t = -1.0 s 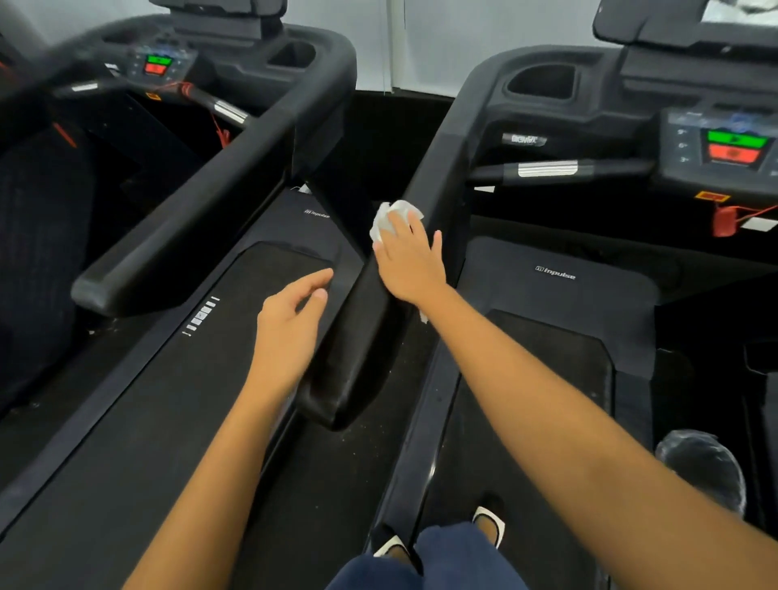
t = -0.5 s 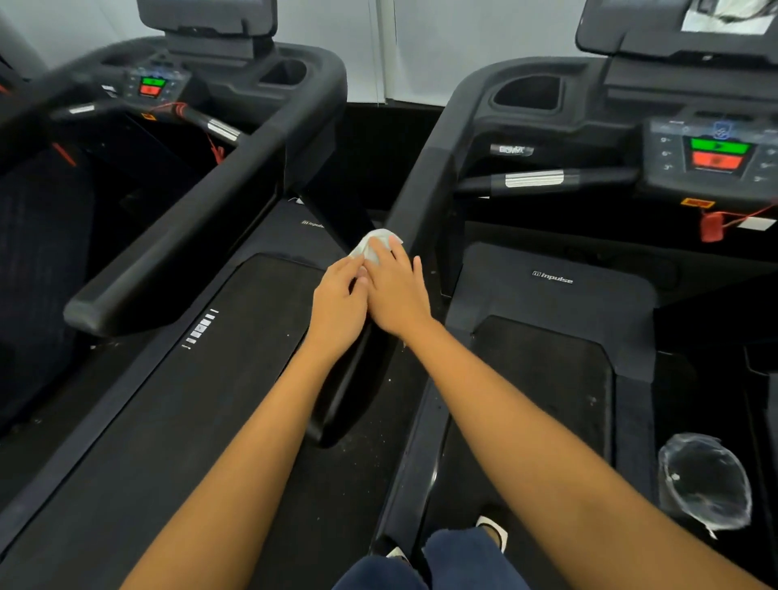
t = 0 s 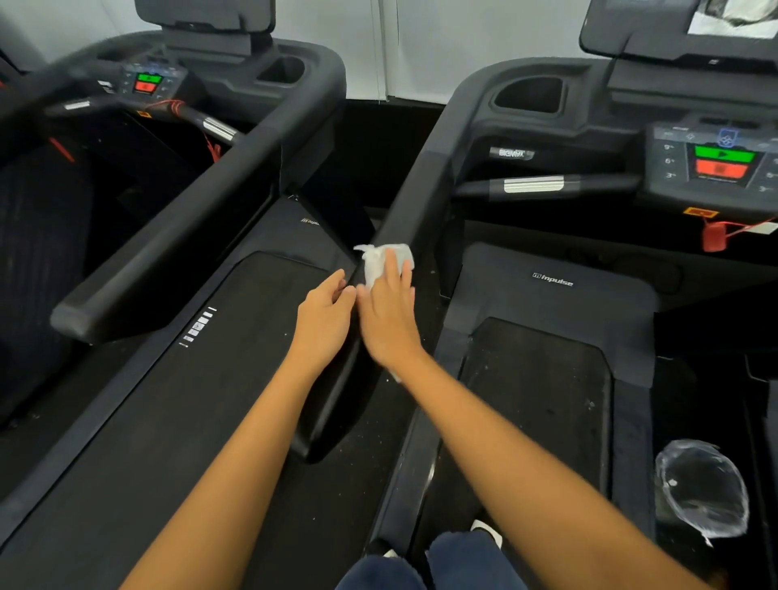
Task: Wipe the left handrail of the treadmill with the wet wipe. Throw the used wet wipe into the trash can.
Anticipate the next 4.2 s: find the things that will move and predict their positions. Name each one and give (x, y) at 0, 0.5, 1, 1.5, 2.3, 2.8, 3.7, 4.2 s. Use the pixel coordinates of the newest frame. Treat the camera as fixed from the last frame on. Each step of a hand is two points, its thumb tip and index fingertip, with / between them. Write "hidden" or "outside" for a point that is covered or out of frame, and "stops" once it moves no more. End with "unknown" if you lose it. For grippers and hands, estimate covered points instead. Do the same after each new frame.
white wet wipe: (384, 262) (401, 337) (551, 150) outside outside (764, 83) (729, 400) (734, 466)
left hand: (349, 290)/(361, 283) (361, 274)/(372, 275) (522, 155)/(533, 142) outside outside outside/(762, 79) (709, 386)/(715, 396) (700, 431)/(704, 432)
right hand: (365, 284)/(371, 268) (405, 339)/(394, 343) (552, 180)/(535, 153) outside outside outside (735, 414)/(719, 401) (739, 471)/(740, 465)

